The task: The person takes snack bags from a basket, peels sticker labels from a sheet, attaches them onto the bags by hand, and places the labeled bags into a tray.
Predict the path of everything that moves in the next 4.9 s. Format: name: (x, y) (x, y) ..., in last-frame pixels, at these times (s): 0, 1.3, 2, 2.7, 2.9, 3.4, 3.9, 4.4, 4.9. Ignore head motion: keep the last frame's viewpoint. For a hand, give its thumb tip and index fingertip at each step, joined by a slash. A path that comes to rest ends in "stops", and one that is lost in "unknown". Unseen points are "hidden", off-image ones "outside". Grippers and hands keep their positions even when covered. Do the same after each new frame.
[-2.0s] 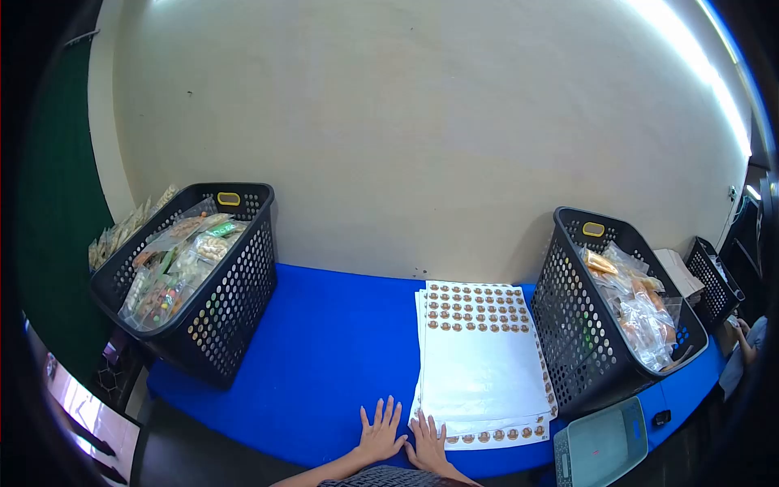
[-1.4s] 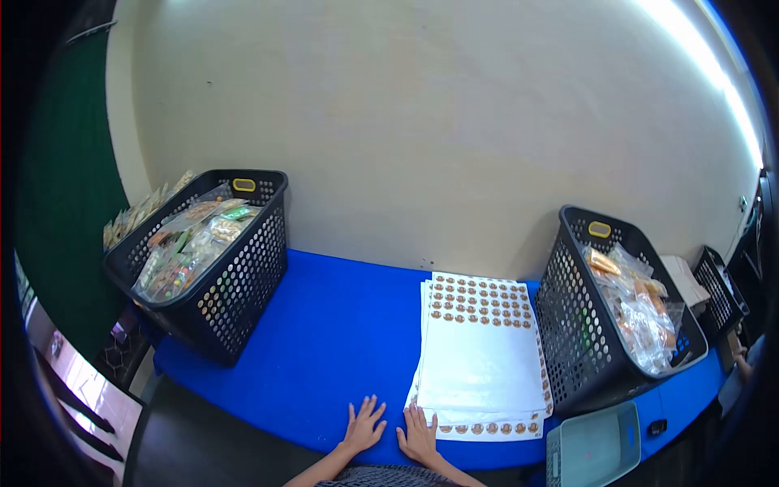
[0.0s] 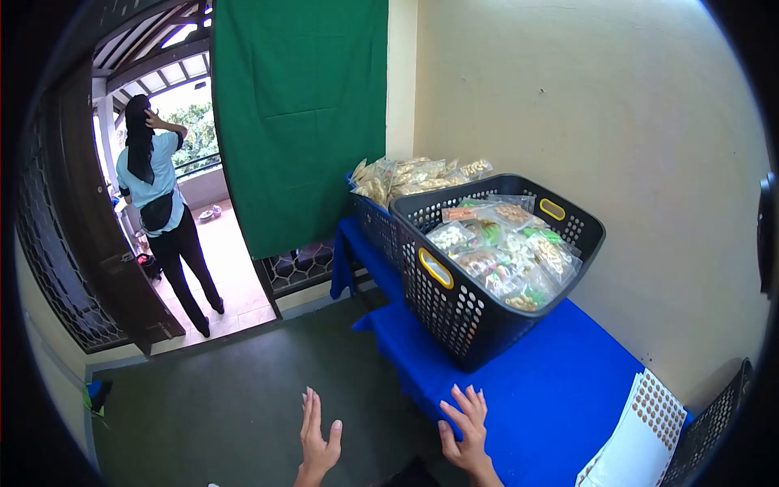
clear bag of brown square snacks: (511, 214) (511, 214) (510, 214) (491, 192) (491, 218) (618, 302) (599, 359) (629, 265) (600, 217)
left hand: (339, 424)/(316, 396) (436, 261)/(444, 245) (462, 230)/(478, 220) (457, 143)/(464, 136) (459, 141)/(463, 133) (502, 154)/(507, 124) (476, 227)/(496, 219) (457, 230)/(493, 219) (457, 231)/(491, 216)
right hand: (443, 423)/(442, 406) (505, 290)/(504, 300) (513, 290)/(507, 303) (509, 295)/(508, 302) (487, 261)/(529, 249) (539, 282)/(577, 286) (561, 293)/(608, 302) (561, 254)/(596, 260) (566, 208)/(573, 211)

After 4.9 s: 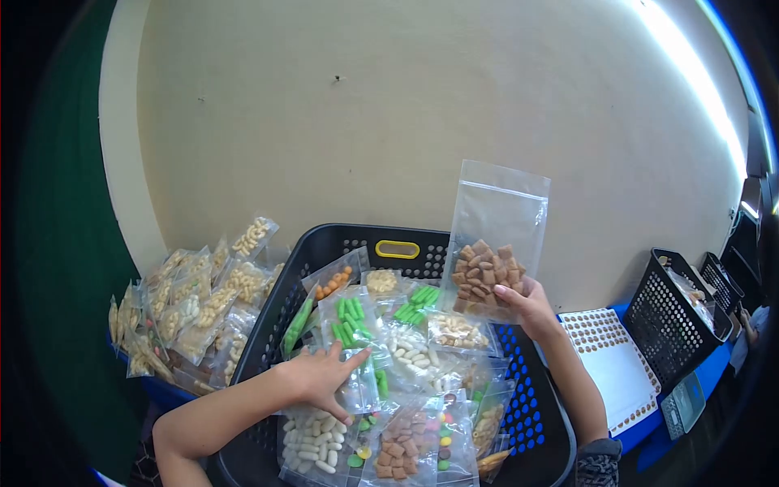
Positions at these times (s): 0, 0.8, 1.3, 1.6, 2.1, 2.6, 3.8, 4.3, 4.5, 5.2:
clear bag of brown square snacks: (495, 243) (515, 258) (624, 310) (697, 341) hidden (717, 399) (674, 322) (667, 318) (664, 318) (668, 324)
left hand: (349, 426)/(365, 352) (351, 430)/(369, 338) (347, 426)/(371, 330) outside/(342, 320) unknown
right hand: (499, 287)/(494, 275) (519, 305)/(513, 293) (620, 374)/(611, 349) (686, 395)/(680, 373) unknown

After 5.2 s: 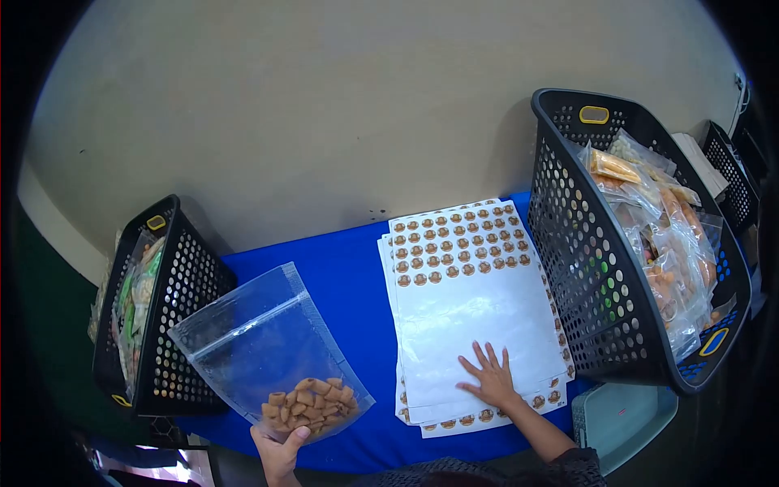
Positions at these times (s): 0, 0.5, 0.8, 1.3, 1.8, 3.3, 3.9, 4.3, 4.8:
clear bag of brown square snacks: (275, 356) (229, 405) (209, 418) (165, 429) (176, 421) (207, 438) (225, 429) (226, 425) (234, 423)
white sheet with five rows of round stickers: (472, 301) (470, 307) (466, 300) (334, 390) (328, 388) (335, 398) (335, 398) (342, 391) (355, 381)
round brown sticker label: (525, 259) (525, 259) (519, 259) (459, 303) (392, 344) hidden hidden (395, 341) (402, 339)
round brown sticker label: (511, 262) (511, 262) (507, 261) (443, 307) (367, 353) (368, 361) (368, 361) (368, 361) (377, 357)
left hand: (308, 429)/(289, 401) (269, 473)/(249, 443) (252, 482)/(234, 453) outside/(190, 459) (208, 474)/(193, 447) outside/(227, 467) outside/(240, 458) (254, 486)/(239, 456) (257, 483)/(243, 453)
right hand: (456, 391)/(461, 358) (461, 376)/(459, 360) (472, 349)/(473, 344) (317, 448)/(320, 437) (328, 433)/(329, 429) (389, 347)/(395, 345) (383, 360)/(381, 353) (384, 356)/(385, 358) (396, 352)/(399, 352)

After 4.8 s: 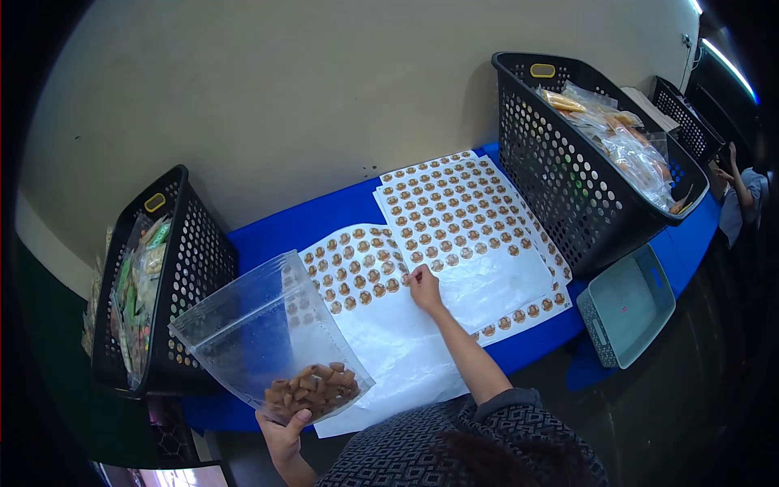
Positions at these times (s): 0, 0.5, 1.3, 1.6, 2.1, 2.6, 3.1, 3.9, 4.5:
clear bag of brown square snacks: (275, 341) (283, 335) (285, 327) (285, 330) (272, 345) (273, 339) (265, 345) (281, 360) (332, 384)
round brown sticker label: (408, 279) hidden hidden (399, 288) (398, 286) (398, 288) (403, 282) (290, 403) (338, 415)
left hand: (308, 413)/(285, 383) (314, 401)/(293, 375) (313, 395)/(295, 369) (314, 399)/(297, 372) (304, 415)/(285, 388) (304, 406)/(287, 379) (297, 408)/(281, 383) (311, 429)/(306, 407) (332, 435)/(326, 418)
right hand: (410, 276)/(412, 276) (402, 288)/(402, 285) (401, 295)/(397, 291) (399, 294)/(399, 290) (397, 294)/(398, 289) (391, 308)/(394, 305) (407, 282)/(404, 278) (302, 404)/(317, 392) (348, 412)/(390, 373)

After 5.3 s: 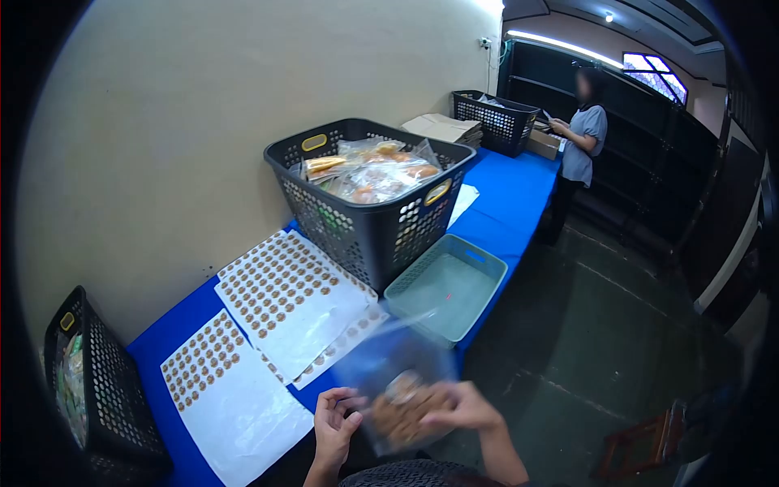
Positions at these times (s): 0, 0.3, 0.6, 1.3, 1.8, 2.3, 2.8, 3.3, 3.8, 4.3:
clear bag of brown square snacks: (399, 387) (470, 361) (443, 357) (450, 308) (463, 285) (468, 290) (522, 213) (472, 247) (442, 291) (442, 291)
round brown sticker label: (403, 388) (476, 361) (448, 353) (456, 298) (477, 271) (485, 280) (524, 215) (474, 250) hidden hidden
left hand: (361, 415)/(343, 391) (383, 389)/(367, 374) (423, 365)/(414, 349) (453, 298)/(445, 291) (479, 273)/(462, 264) (482, 277)/(472, 275) (435, 309)/(415, 299) (349, 415)/(329, 409) outside outside
right hand: (425, 420)/(425, 400) (487, 384)/(486, 371) (457, 386)/(452, 372) (465, 297)/(466, 291) (482, 273)/(478, 267) (494, 273)/(483, 271) (524, 225)/(531, 210) (476, 263)/(484, 246) (405, 303)/(430, 283) (229, 354)/(236, 328)

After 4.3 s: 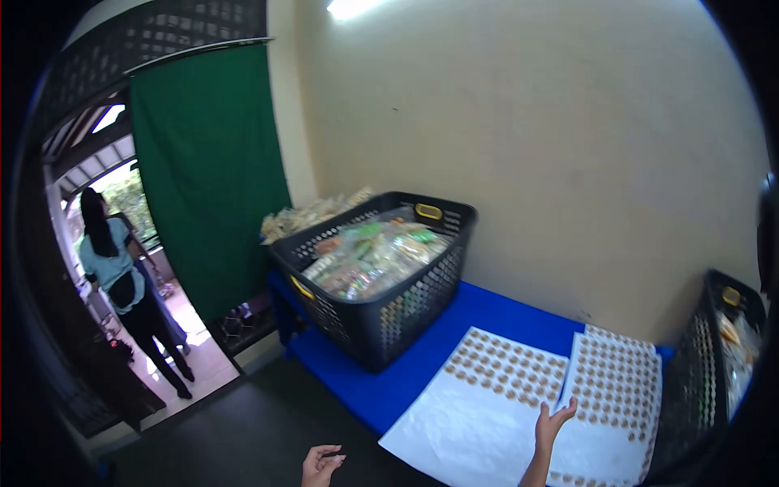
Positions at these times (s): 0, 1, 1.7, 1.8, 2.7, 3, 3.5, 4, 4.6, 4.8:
clear bag of green stick snacks: hidden (355, 246) (286, 343) (330, 346) (411, 341) (412, 345) (411, 351) (429, 358) (435, 360) (435, 363)
round brown sticker label: (532, 402) (532, 402) (532, 402) (532, 402) (532, 402) (532, 402) (533, 398) (467, 369) (430, 370) (429, 374)
left hand: (336, 457)/(334, 447) (354, 274)/(352, 268) (250, 275)/(267, 265) (277, 308)/(291, 292) (409, 361)/(410, 345) (407, 364)/(407, 349) (406, 370)/(408, 353) (417, 360)/(428, 362) (420, 369)/(430, 369) (420, 373)/(430, 371)
right hand: (544, 406)/(574, 398) (459, 413)/(475, 405) (451, 450)/(473, 446) (433, 419)/(453, 405) (469, 425)/(487, 415) (478, 430)/(491, 420) (533, 397)/(536, 401) (473, 368)/(482, 368) (435, 371)/(447, 372) (434, 375)/(447, 377)

